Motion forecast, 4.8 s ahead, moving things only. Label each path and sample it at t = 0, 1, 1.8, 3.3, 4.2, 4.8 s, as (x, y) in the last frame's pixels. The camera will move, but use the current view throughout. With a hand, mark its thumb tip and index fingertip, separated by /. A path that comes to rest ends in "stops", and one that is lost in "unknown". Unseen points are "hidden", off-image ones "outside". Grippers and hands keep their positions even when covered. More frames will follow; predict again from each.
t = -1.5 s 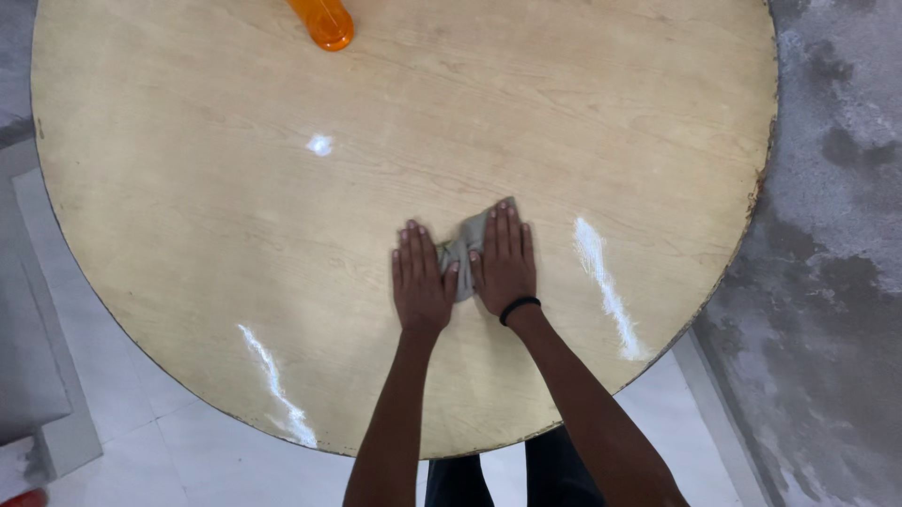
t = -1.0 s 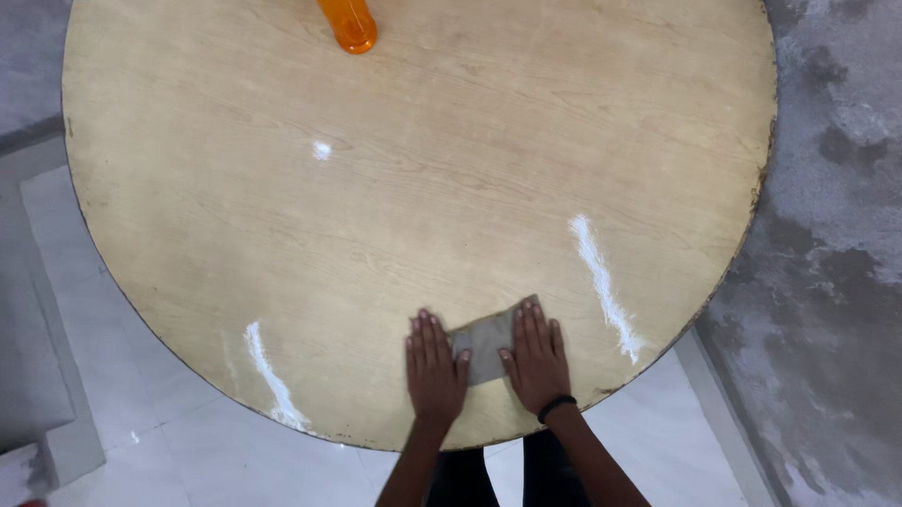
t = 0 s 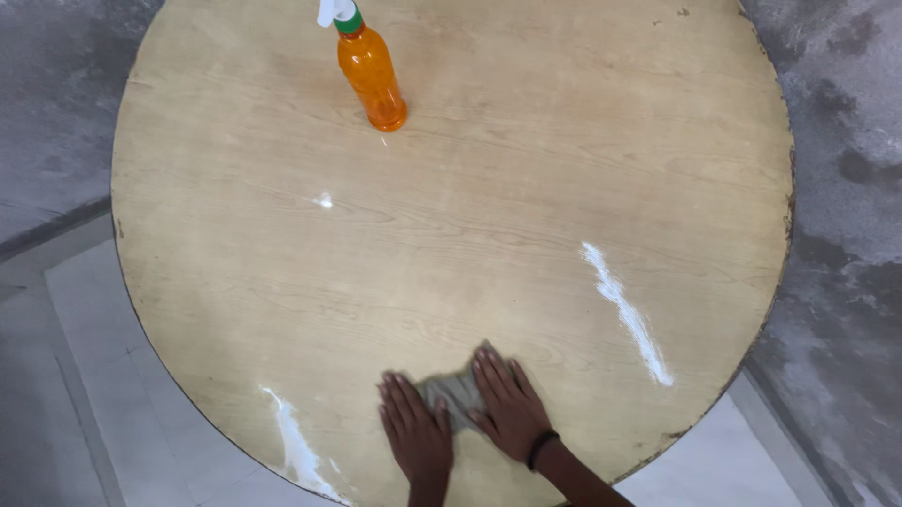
gray cleaning cloth: (454, 396) (429, 389) (455, 295) (393, 392) (356, 276) (433, 368)
left hand: (440, 399)/(397, 377) (424, 393)/(390, 363) (444, 284)/(404, 248) (385, 391)/(346, 359) (352, 273)/(301, 246) (428, 365)/(402, 308)
right hand: (469, 412)/(480, 362) (441, 399)/(452, 356) (470, 296)/(516, 275) (400, 407)/(426, 364) (359, 277)/(398, 248) (454, 369)/(508, 376)

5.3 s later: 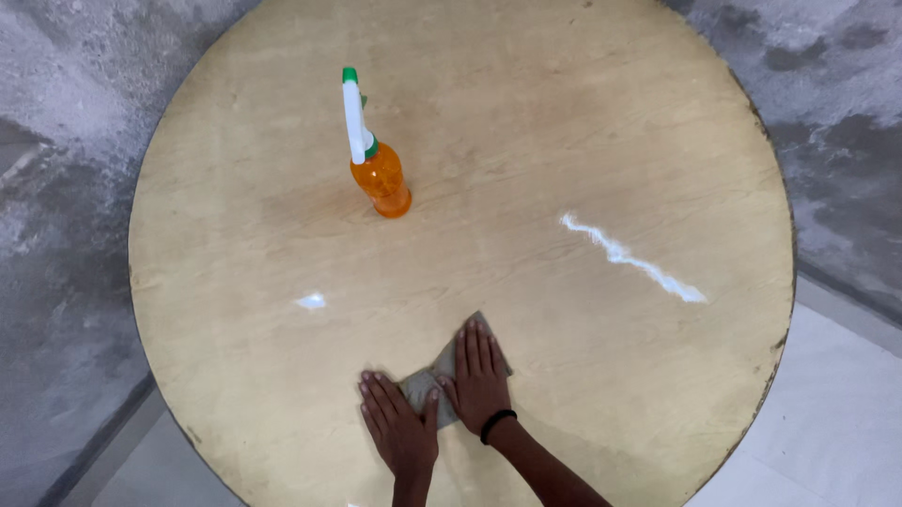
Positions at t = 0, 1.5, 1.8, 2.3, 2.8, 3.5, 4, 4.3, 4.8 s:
gray cleaning cloth: (434, 386) (566, 455) (586, 344) (510, 466) (585, 408) (573, 498) (416, 382) (440, 492) (433, 322)
left hand: (437, 391)/(381, 372) (564, 458)/(541, 423) (577, 356)/(554, 304) (505, 463)/(474, 430) (573, 402)/(552, 364) (556, 498)/(533, 456) (411, 385)/(383, 355) (438, 490)/(410, 457) (415, 323)/(394, 292)
right hand: (441, 375)/(464, 331) (566, 453)/(586, 410) (599, 341)/(638, 320) (519, 470)/(527, 424) (602, 404)/(637, 378) (590, 494)/(627, 463) (428, 384)/(439, 341) (453, 501)/(465, 451) (447, 317)/(481, 288)

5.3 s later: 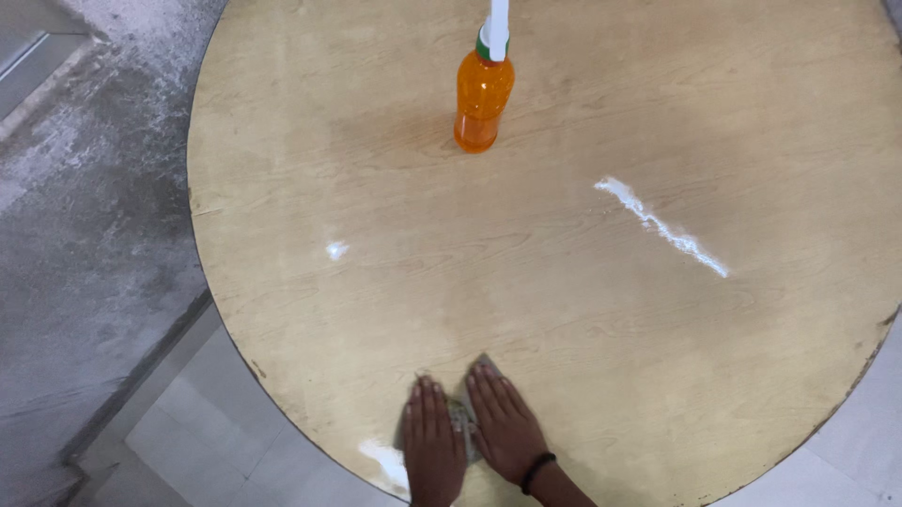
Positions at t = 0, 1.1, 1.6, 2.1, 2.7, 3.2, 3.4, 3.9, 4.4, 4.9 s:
gray cleaning cloth: (459, 417) (442, 385) (405, 230) (385, 414) (395, 249) (342, 371) (426, 365) (384, 194) (346, 326) (421, 221)
left hand: (459, 417)/(434, 379) (438, 395)/(425, 357) (396, 243)/(378, 206) (381, 416)/(365, 376) (384, 255)/(376, 214) (341, 376)/(326, 335) (421, 369)/(423, 325) (373, 198)/(366, 156) (343, 333)/(336, 291) (411, 225)/(418, 185)
right hand: (471, 422)/(473, 375) (449, 394)/(460, 351) (412, 242)/(430, 202) (398, 420)/(401, 379) (401, 262)/(424, 224) (350, 381)/(356, 338) (429, 377)/(447, 337) (392, 208)/(420, 172) (354, 337)/(368, 294) (428, 227)/(459, 195)

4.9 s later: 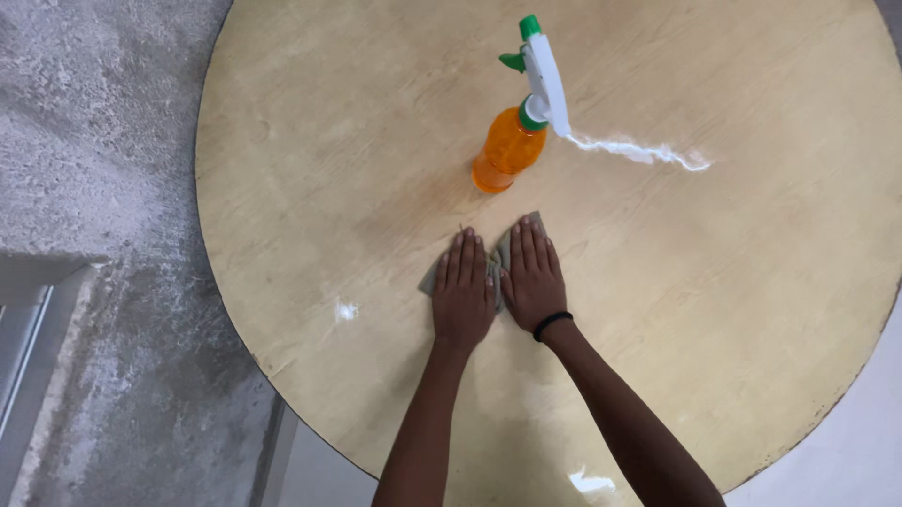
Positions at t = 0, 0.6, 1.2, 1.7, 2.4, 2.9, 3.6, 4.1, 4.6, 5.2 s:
gray cleaning cloth: (495, 269) (378, 369) (486, 331) (336, 324) (443, 323) (342, 269) (448, 308) (350, 261) (430, 377) (351, 283)
left hand: (488, 277)/(476, 237) (380, 383)/(352, 346) (475, 334)/(464, 292) (335, 334)/(306, 299) (431, 323)/(410, 284) (338, 279)/(309, 244) (443, 313)/(428, 270) (348, 272)/(321, 236) (415, 369)/(392, 330) (345, 287)/(315, 254)
right hand: (502, 271)/(518, 226) (390, 373)/(376, 328) (500, 328)/(525, 288) (346, 322)/(343, 275) (461, 315)/(482, 276) (354, 267)/(358, 222) (464, 306)/(485, 265) (361, 261)/(367, 215) (453, 384)/(459, 339) (368, 294)/(374, 246)

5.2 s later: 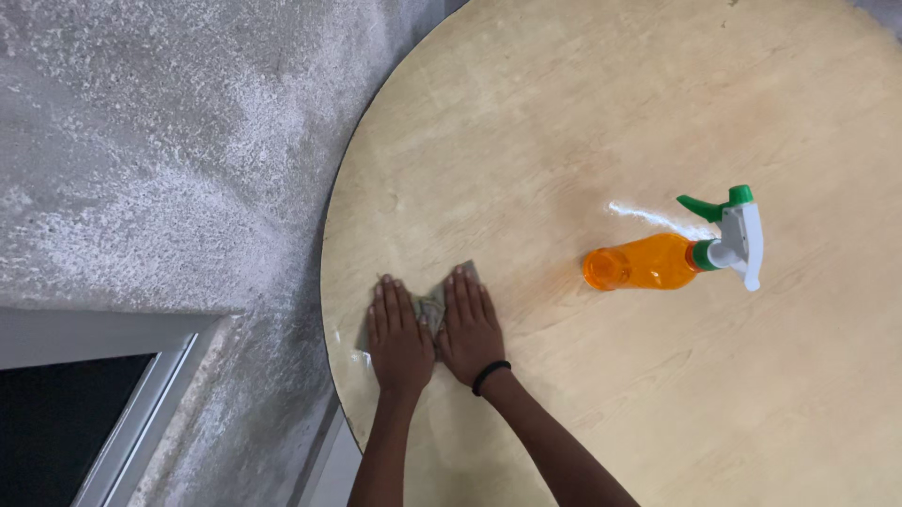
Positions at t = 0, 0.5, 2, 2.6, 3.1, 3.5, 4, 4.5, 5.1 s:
gray cleaning cloth: (428, 313) (496, 339) (432, 308) (435, 292) (512, 404) (451, 333) (495, 416) (449, 281) (438, 386)
left hand: (422, 316)/(396, 280) (481, 337)/(458, 298) (422, 305)/(399, 267) (424, 302)/(406, 257) (500, 415)/(493, 367) (448, 344)/(422, 310) (484, 414)/(483, 368) (442, 287)/(420, 247) (426, 385)/(421, 337)
right hand: (443, 325)/(454, 277) (509, 352)/(530, 312) (440, 333)/(459, 289) (444, 305)/(465, 260) (514, 425)/(543, 384) (469, 341)/(473, 296) (496, 433)/(534, 401) (460, 293)/(485, 256) (441, 402)/(476, 368)

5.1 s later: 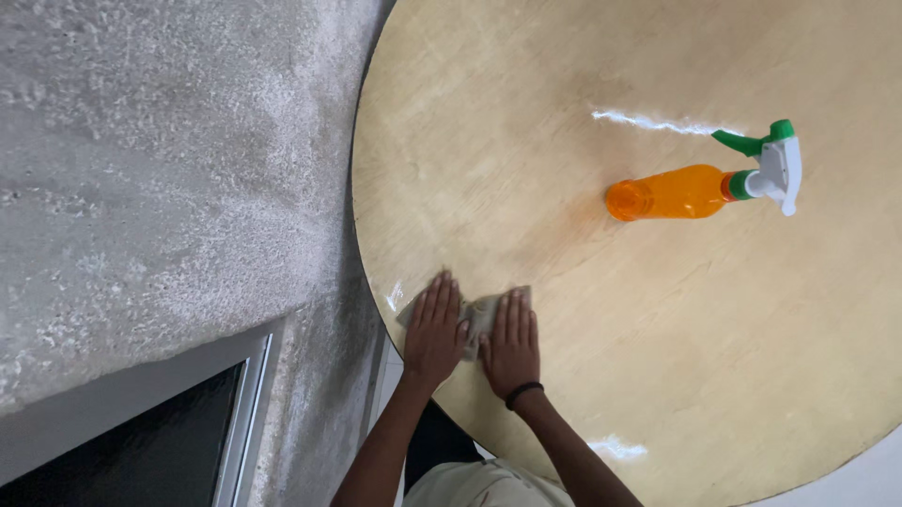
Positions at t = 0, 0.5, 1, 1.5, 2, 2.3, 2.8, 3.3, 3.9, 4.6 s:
gray cleaning cloth: (476, 320) (476, 249) (470, 336) (456, 157) (405, 192) (409, 138) (402, 141) (400, 137) (403, 138) (405, 145)
orange spray bottle: (691, 192) (691, 192) (691, 192) (691, 192) (691, 192) (691, 192) (603, 107) (522, 108) (537, 132) (568, 121)
left hand: (465, 321)/(451, 280) (467, 252)/(449, 214) (461, 335)/(442, 298) (445, 157)/(424, 119) (398, 193)/(373, 159) (404, 139)/(378, 102) (403, 140)/(380, 100) (399, 136)/(377, 98) (400, 139)/(378, 99) (401, 145)/(379, 104)
right hand: (482, 333)/(506, 297) (484, 263)/(503, 226) (472, 355)/(490, 315) (470, 169)/(495, 134) (412, 217)/(427, 179) (434, 168)/(446, 135) (641, 111)/(702, 55) (485, 101)/(492, 87) (495, 105)/(509, 122) (580, 89)/(586, 95)

